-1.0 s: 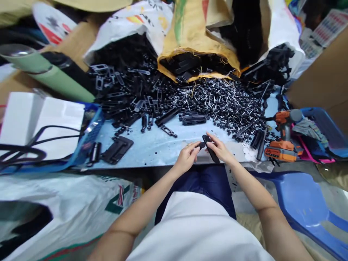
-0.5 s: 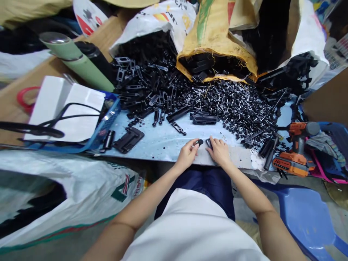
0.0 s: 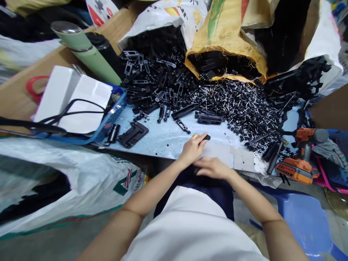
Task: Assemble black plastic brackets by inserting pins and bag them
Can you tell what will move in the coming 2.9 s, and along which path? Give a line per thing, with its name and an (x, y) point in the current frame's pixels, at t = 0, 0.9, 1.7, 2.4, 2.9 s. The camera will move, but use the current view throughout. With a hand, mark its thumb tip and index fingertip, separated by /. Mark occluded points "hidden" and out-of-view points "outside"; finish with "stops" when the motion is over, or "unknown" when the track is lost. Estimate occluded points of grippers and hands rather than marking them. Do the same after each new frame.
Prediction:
black plastic channel bracket: (198, 170) (219, 150) (212, 149) (205, 150) hidden
black plastic slotted link: (206, 138) (216, 145) hidden hidden hidden
dark metal bar tool: hidden (258, 139) (251, 141) (224, 158) (230, 159)
left hand: (206, 142)/(209, 135) (212, 147)/(217, 138) (206, 150)/(211, 146) (220, 163)/(219, 149) (230, 148)/(230, 141)
right hand: (202, 164)/(195, 154) (217, 148)/(214, 134) (257, 142)/(255, 142) (224, 160)/(227, 158) (236, 154)/(238, 151)

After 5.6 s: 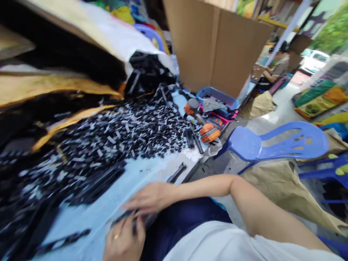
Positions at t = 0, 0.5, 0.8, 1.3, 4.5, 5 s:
black plastic channel bracket: (133, 216) (140, 212) (180, 236) (98, 186) hidden hidden
dark metal bar tool: (177, 173) (162, 195) hidden hidden hidden hidden
right hand: (135, 218)/(126, 210) (161, 196)/(171, 184) (144, 246)/(152, 234) (106, 121)/(103, 117) (157, 192)/(154, 184) (157, 192)/(155, 183)

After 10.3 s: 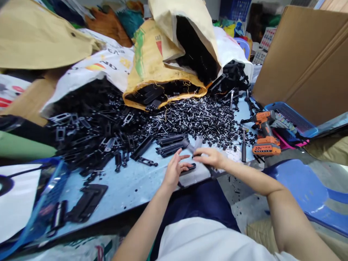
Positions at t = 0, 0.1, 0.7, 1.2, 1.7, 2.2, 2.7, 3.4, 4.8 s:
black plastic channel bracket: (188, 167) (183, 161) (182, 168) (182, 167) (179, 172) (191, 165) (187, 166) (188, 166) (202, 190)
dark metal bar tool: hidden hidden (192, 142) (205, 168) (200, 170) (210, 165) (210, 165) (210, 165) hidden
left hand: (180, 154)/(184, 152) (181, 154)/(185, 153) (187, 171)/(190, 164) (189, 167)/(192, 162) (197, 174)/(191, 166) (198, 142)/(199, 141) (170, 164)/(167, 167) (173, 169)/(175, 166) (191, 200)/(198, 174)
right hand: (195, 157)/(191, 156) (190, 173)/(185, 172) (193, 150)/(198, 144) (204, 169)/(206, 164) (199, 172)/(202, 168) (204, 148)/(205, 146) (202, 139)/(202, 138) (195, 150)/(193, 151) (190, 166)/(186, 159)

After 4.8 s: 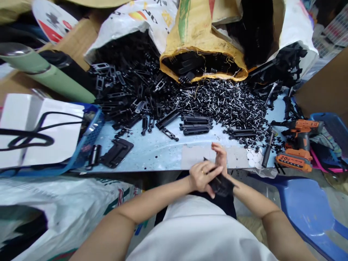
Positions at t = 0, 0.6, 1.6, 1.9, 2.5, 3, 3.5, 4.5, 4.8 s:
black plastic channel bracket: (220, 184) (198, 141) stops
black plastic channel bracket: (243, 133) (236, 134) (215, 159) (219, 159) (219, 153) (214, 152) (213, 159) (198, 155) (198, 154)
black plastic slotted link: (170, 134) hidden (202, 162) (203, 158) (206, 150) (210, 147) hidden hidden hidden
dark metal bar tool: hidden hidden hidden hidden hidden hidden hidden (251, 117) (223, 165)
left hand: (212, 191)/(219, 167) (177, 128)/(173, 129) (207, 160)/(201, 147) unknown
right hand: (213, 156)/(210, 147) (234, 137)/(233, 130) (208, 160)/(208, 150) (211, 159)/(209, 143) (213, 151)/(209, 138) (209, 152)/(207, 138) (253, 116)/(255, 111) (246, 127)/(245, 124) (222, 168)/(224, 163)

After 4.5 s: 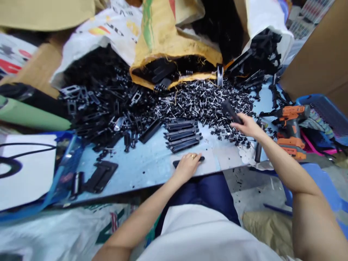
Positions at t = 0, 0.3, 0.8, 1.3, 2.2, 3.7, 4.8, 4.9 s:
black plastic channel bracket: (189, 161) (188, 160) (187, 163) (202, 160) (198, 160) (201, 159) (200, 157) (206, 156)
black plastic slotted link: hidden hidden hidden hidden (186, 172) hidden (193, 172) hidden
dark metal bar tool: (232, 113) (211, 169) (209, 170) (216, 170) (216, 170) (216, 170) (216, 170) (210, 165)
left hand: (198, 162)/(201, 155) (202, 162)/(203, 155) (205, 170)/(201, 161) (211, 130)/(213, 130) (182, 156)/(180, 160) (191, 169)/(189, 172) (192, 168)/(191, 164) (199, 167)/(199, 157)
right hand: (230, 123)/(231, 120) (214, 170)/(217, 165) (211, 168)/(212, 163) (220, 139)/(219, 137) (211, 162)/(207, 159) (184, 166)/(178, 158) (204, 146)/(207, 142) (210, 159)/(215, 149)

